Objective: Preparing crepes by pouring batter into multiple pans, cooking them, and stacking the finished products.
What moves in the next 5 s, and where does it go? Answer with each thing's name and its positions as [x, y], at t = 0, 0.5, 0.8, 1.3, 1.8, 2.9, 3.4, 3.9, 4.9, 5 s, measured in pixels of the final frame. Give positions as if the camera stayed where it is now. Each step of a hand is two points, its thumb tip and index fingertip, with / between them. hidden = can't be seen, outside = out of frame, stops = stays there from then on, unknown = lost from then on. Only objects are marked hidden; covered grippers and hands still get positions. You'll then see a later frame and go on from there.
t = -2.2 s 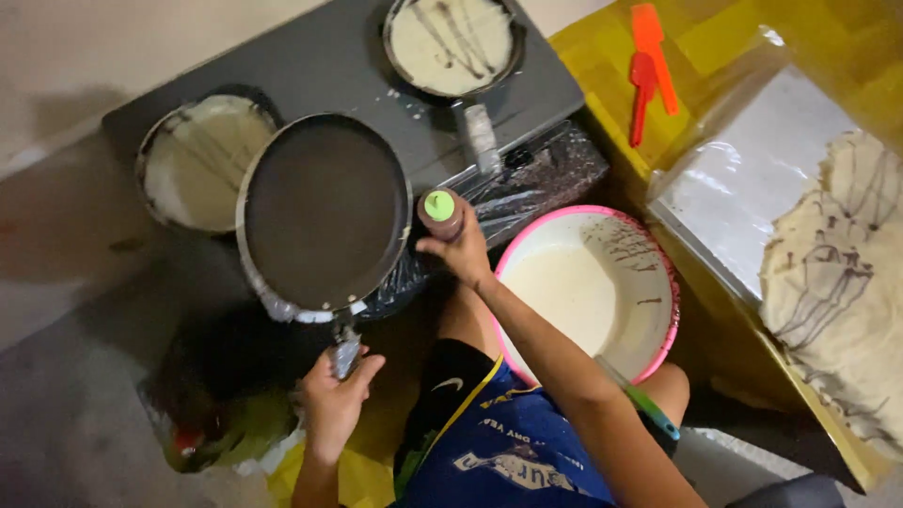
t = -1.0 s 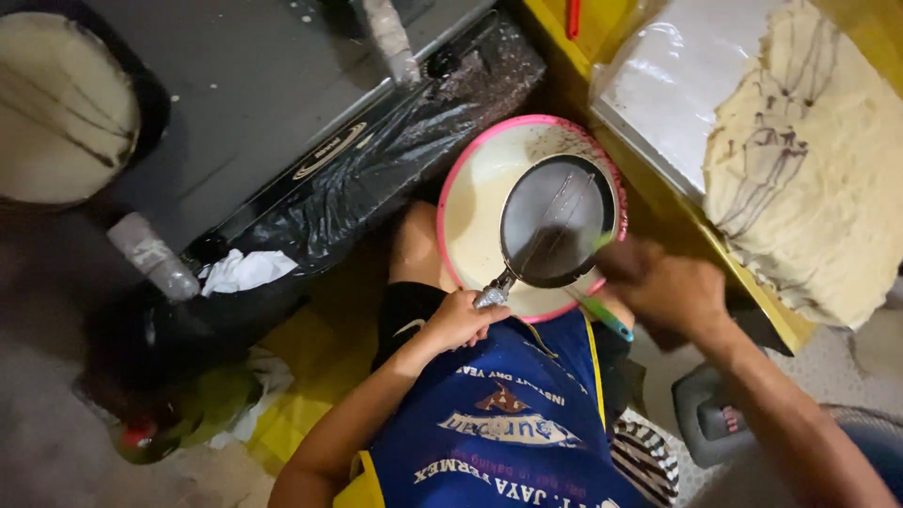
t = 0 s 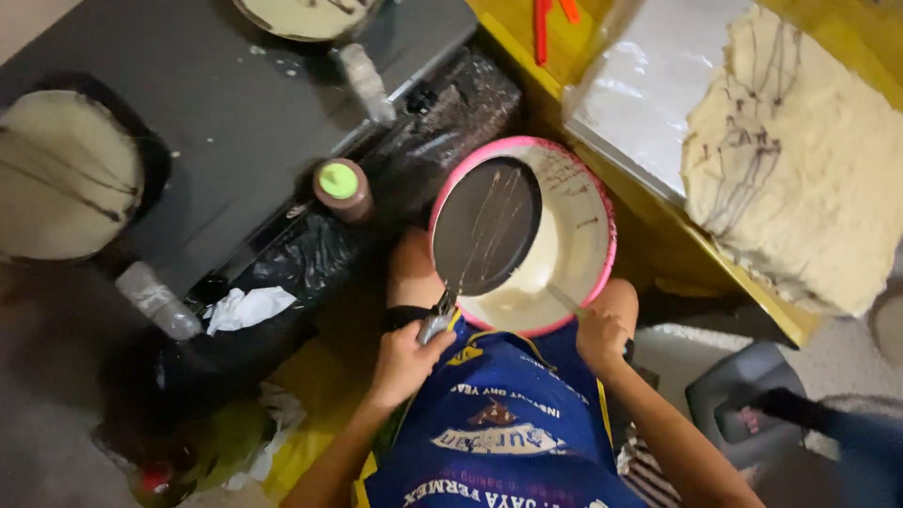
black frying pan with wrapped handle: [487, 227] [513, 220] [513, 209] [501, 186] [535, 180] [586, 221] [613, 216] [607, 224] [495, 233] [497, 235]
metal ladle with green handle: [571, 303] [624, 279] [612, 271] [616, 216] [617, 241] [672, 204] [657, 211] [649, 259] [591, 318] [591, 318]
left hand: [450, 334]/[431, 347] [455, 290]/[429, 291] [465, 271]/[446, 277] [468, 252]/[462, 277] [515, 298]/[506, 310] [546, 330]/[534, 339] [547, 326]/[533, 324] [534, 326]/[517, 324] [490, 333]/[474, 336] [490, 330]/[475, 339]
right hand: [592, 322]/[595, 321] [658, 311]/[659, 295] [650, 318]/[659, 291] [651, 285]/[657, 251] [685, 314]/[677, 284] [696, 284]/[708, 252] [705, 288]/[714, 261] [698, 325]/[716, 296] [588, 249]/[585, 239] [500, 173]/[502, 150]

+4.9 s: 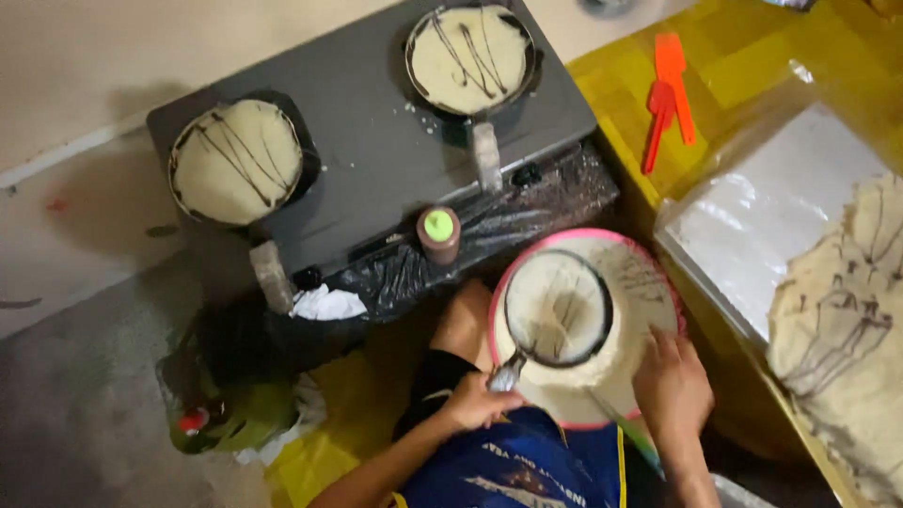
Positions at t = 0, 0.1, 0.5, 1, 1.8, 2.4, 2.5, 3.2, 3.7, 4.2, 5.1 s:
black frying pan with wrapped handle: [557, 309] [558, 310] [560, 111] [497, 47] [469, 97] stops
black frying pan with wrapped handle: [468, 59] [468, 59] [508, 21] [754, 233] outside [442, 168] [366, 186] [567, 306] [634, 361] [562, 271] [558, 298]
chocolate squeeze bottle with green cap: [439, 236] [439, 236] [439, 236] [439, 236] [439, 236] [439, 236] [439, 236] [665, 390] [687, 446] [666, 332] [452, 228]
metal ladle with green handle: [621, 421] [621, 421] [621, 421] [621, 421] [621, 421] [621, 421] [621, 421] [621, 421] [621, 421] [621, 421] [611, 405]
left hand: [523, 401]/[507, 398] [524, 398]/[507, 401] [532, 223]/[533, 241] [494, 122]/[511, 147] [545, 329]/[557, 357] [494, 327]/[484, 312] [407, 329]/[400, 330] [512, 391]/[493, 390] [568, 424]/[544, 416] [508, 370]/[497, 378] [499, 379]/[471, 376]
right hand: [645, 355]/[645, 345] [579, 258]/[586, 238] [524, 118]/[509, 122] [772, 367]/[734, 337] outside [507, 279]/[499, 301] [468, 266]/[497, 245] [612, 388]/[669, 360] [634, 426]/[689, 425] [638, 321]/[686, 313] [629, 423]/[639, 415]

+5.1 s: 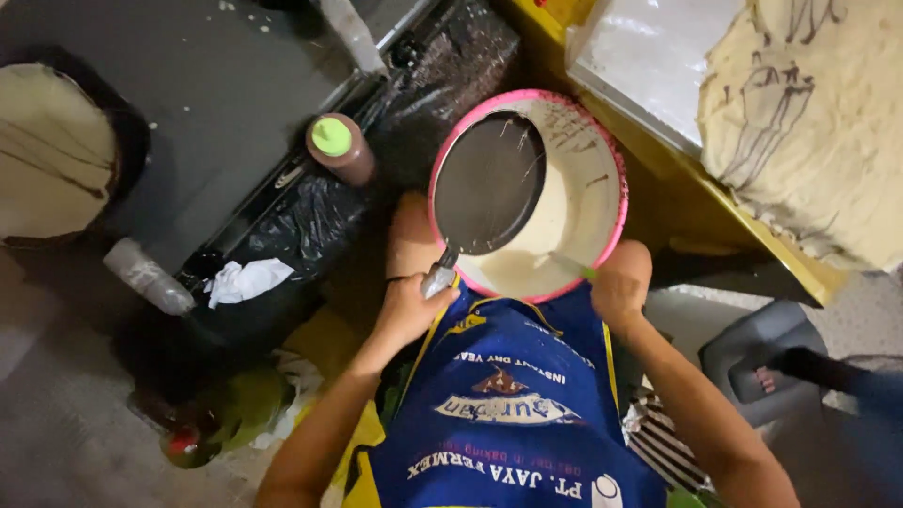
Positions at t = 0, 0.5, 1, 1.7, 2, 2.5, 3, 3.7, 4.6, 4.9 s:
black frying pan with wrapped handle: [490, 183] [509, 179] [508, 152] [518, 120] [567, 154] [576, 184] [536, 168] [523, 180] [210, 42] [28, 159]
black frying pan with wrapped handle: [39, 150] [39, 150] [39, 150] [39, 150] [39, 150] [39, 150] [39, 150] [39, 150] outside outside
metal ladle with green handle: [576, 268] [620, 240] [588, 197] [612, 186] [594, 198] [626, 188] [592, 249] [573, 268] [592, 281] [598, 285]
left hand: [457, 289]/[430, 297] [449, 250]/[423, 249] [473, 228]/[456, 244] [510, 246]/[501, 253] [529, 229]/[516, 250] [519, 269]/[498, 274] [462, 247]/[437, 247] [454, 249]/[446, 253] [248, 215]/[271, 228] [128, 240]/[166, 250]
right hand: [597, 276]/[604, 265] [682, 278]/[679, 258] [656, 259]/[652, 227] [687, 266]/[689, 227] [653, 267]/[659, 232] [665, 262]/[677, 234] [635, 290]/[630, 272] [567, 278]/[572, 251] [54, 188]/[72, 198] [449, 189]/[409, 155]

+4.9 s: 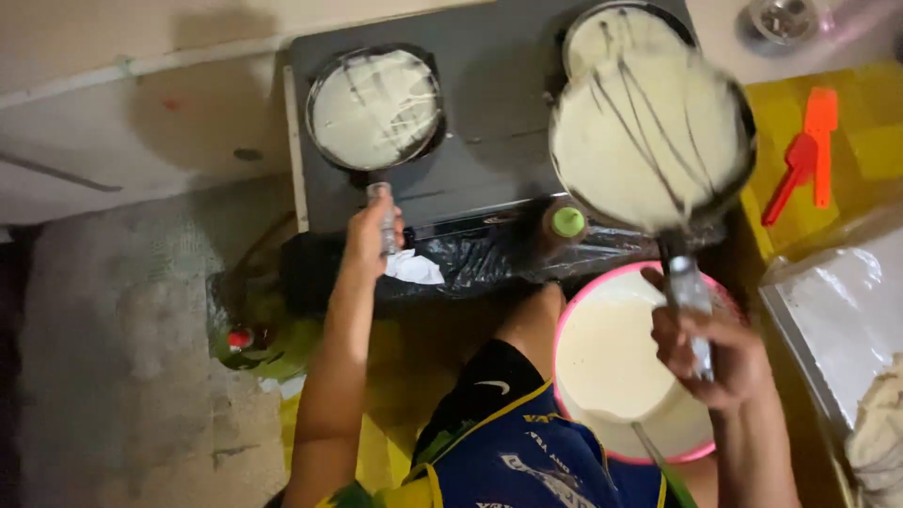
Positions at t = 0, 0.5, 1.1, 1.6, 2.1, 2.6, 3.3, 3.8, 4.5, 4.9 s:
black frying pan with wrapped handle: [650, 138] outside outside [626, 174] [436, 185] [674, 370] [681, 343] [334, 138] [637, 317] [655, 320]
chocolate squeeze bottle with green cap: [564, 226] [564, 226] [564, 226] [565, 226] [565, 226] [716, 438] [789, 418] [537, 232] stops
metal ladle with green handle: [657, 459] [657, 459] [657, 459] [657, 459] [657, 459] [657, 459] [657, 459] [657, 459] [686, 437] [737, 446]
left hand: [386, 193]/[397, 213] [429, 267]/[423, 257] [523, 324]/[504, 322] [655, 381]/[646, 322] [452, 329]/[443, 337] [599, 417]/[576, 419] [598, 398]/[581, 404] [444, 316]/[437, 316] [571, 371]/[536, 360] [588, 349]/[560, 334]
right hand: [679, 325]/[645, 277] outside outside [651, 340]/[628, 328] [530, 238]/[583, 217] [689, 451]/[729, 417] [748, 419]/[806, 412] [511, 254]/[560, 216] [702, 481]/[706, 476] [750, 507]/[768, 497]

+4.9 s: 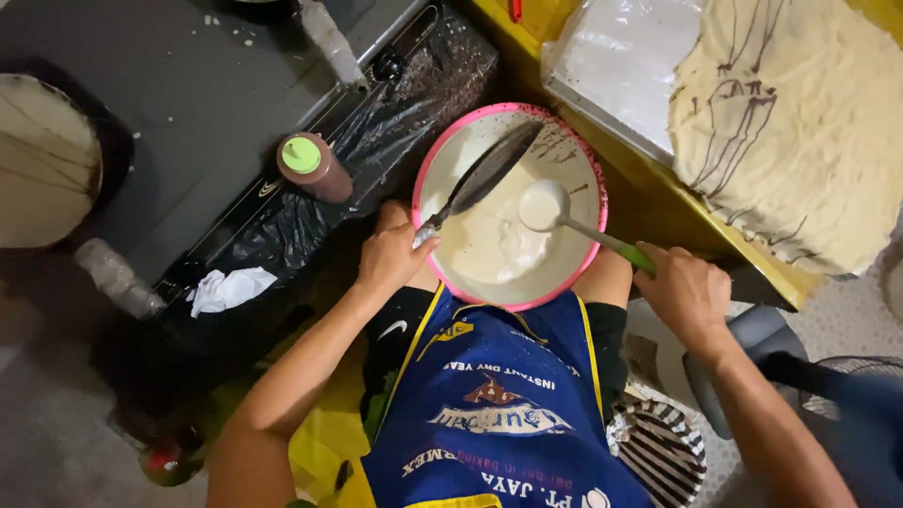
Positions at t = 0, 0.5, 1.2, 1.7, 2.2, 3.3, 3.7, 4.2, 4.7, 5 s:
black frying pan with wrapped handle: outside outside outside outside outside outside outside outside outside [583, 45]
black frying pan with wrapped handle: [492, 169] [480, 146] [516, 131] [538, 201] [574, 192] [533, 204] [523, 191] [485, 173] outside outside
metal ladle with green handle: [588, 233] [565, 183] [569, 199] [582, 204] [623, 188] [563, 278] [558, 284] [571, 290] stops
left hand: [440, 240]/[414, 243] [443, 218]/[434, 241] [496, 256]/[494, 267] [506, 254]/[483, 265] [506, 278]/[494, 288] [437, 271]/[426, 262] [424, 256]/[425, 262] [453, 258]/[440, 280] [333, 30]/[352, 59] [324, 12]/[350, 35]
right hand: [632, 269]/[641, 251] [618, 241]/[613, 211] [639, 269]/[631, 236] [624, 263]/[628, 236] [657, 261]/[670, 229] [588, 304]/[590, 302] [576, 297]/[577, 287] [337, 19]/[334, 38] [510, 2]/[477, 0] [632, 189]/[608, 185]

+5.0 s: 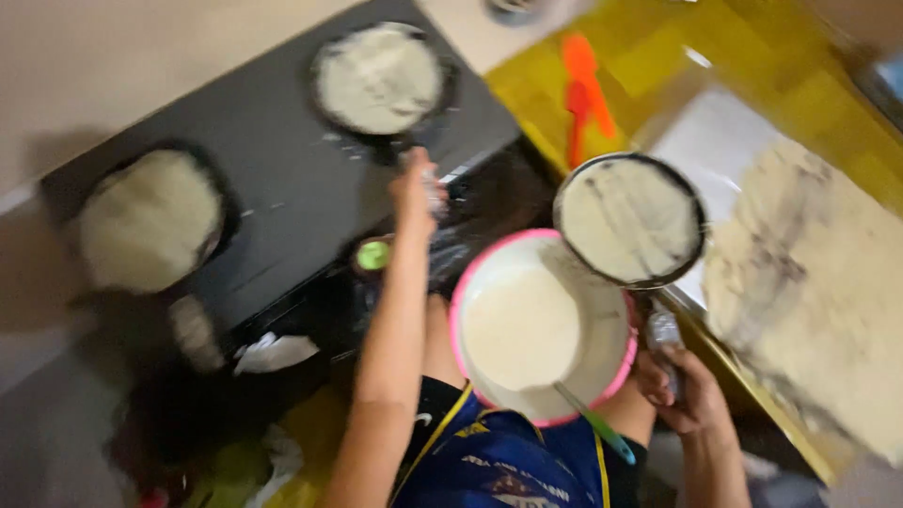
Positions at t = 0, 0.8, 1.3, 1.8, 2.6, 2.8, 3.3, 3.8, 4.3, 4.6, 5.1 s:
black frying pan with wrapped handle: [629, 222] [850, 212] [568, 167] [235, 257] [554, 345] [563, 344] [532, 318] [279, 245] [449, 283] [519, 316] [538, 317]
chocolate squeeze bottle with green cap: [372, 261] [372, 261] [372, 261] [366, 266] [615, 358] [619, 410] [625, 384] [417, 271] [390, 257] stops
metal ladle with green handle: [593, 421] [593, 421] [593, 421] [593, 421] [593, 421] [593, 421] [593, 421] [593, 421] [568, 402] [587, 381] [613, 377]
left hand: [419, 153]/[434, 169] [493, 365]/[502, 385] [562, 361]/[533, 305] [310, 396]/[312, 400] [505, 411]/[487, 426] [516, 412]/[496, 428] [490, 394]/[488, 412] [330, 400]/[334, 413] [422, 407]/[413, 412] [463, 379]/[443, 386] [479, 357]/[459, 359]
right hand: [662, 349]/[640, 339] [816, 330]/[859, 293] [578, 310]/[559, 323] [353, 301]/[381, 239] [593, 389]/[627, 360] [596, 415]/[632, 395] [586, 394]/[625, 359] [398, 291]/[415, 244] [592, 418]/[601, 405] [626, 405]/[629, 398] [671, 431]/[672, 404]

